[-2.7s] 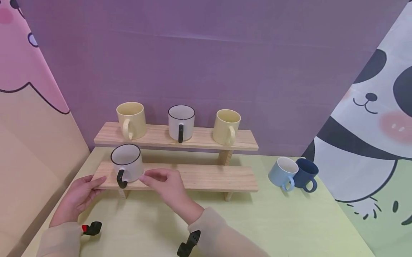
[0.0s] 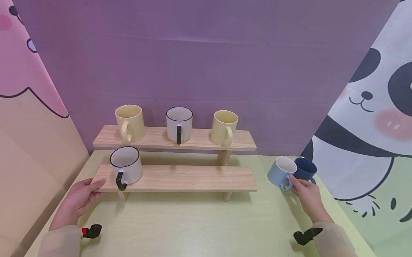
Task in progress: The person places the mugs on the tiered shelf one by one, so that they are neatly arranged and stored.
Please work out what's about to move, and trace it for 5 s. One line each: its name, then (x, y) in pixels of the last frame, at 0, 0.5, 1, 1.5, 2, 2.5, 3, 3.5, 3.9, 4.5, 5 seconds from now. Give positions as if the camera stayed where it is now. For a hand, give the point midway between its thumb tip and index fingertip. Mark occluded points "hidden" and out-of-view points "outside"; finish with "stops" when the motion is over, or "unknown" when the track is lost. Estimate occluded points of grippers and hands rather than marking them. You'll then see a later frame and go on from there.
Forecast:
light blue mug: (282, 173) (281, 171) (281, 172) (281, 172) (283, 168) (281, 164) (274, 164) (253, 167) (231, 168) (195, 168) (180, 165)
right hand: (294, 177) (289, 176) (287, 176) (285, 174) (288, 171) (287, 169) (280, 171) (261, 176) (239, 177) (201, 177) (182, 174)

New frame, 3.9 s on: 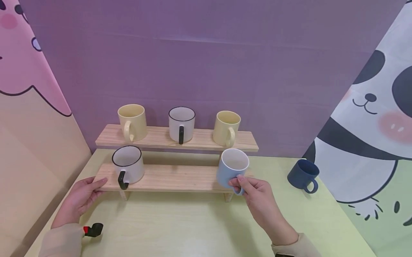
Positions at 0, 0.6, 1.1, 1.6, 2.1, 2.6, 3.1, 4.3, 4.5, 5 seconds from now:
light blue mug: (232, 168) (197, 169) (181, 165) stops
right hand: (241, 178) (203, 177) (184, 174) (182, 174) (182, 174) (184, 176) (209, 173) (314, 170) (322, 173) (313, 181)

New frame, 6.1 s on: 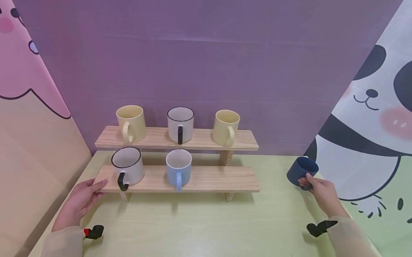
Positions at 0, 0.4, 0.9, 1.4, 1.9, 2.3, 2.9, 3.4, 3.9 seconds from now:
dark blue mug: (302, 171) (300, 172) (293, 166) (287, 165) (270, 166) (252, 168) (229, 168) stops
right hand: (305, 176) (303, 174) (297, 170) (291, 171) (277, 173) (260, 176) (237, 176) (233, 175) (232, 175)

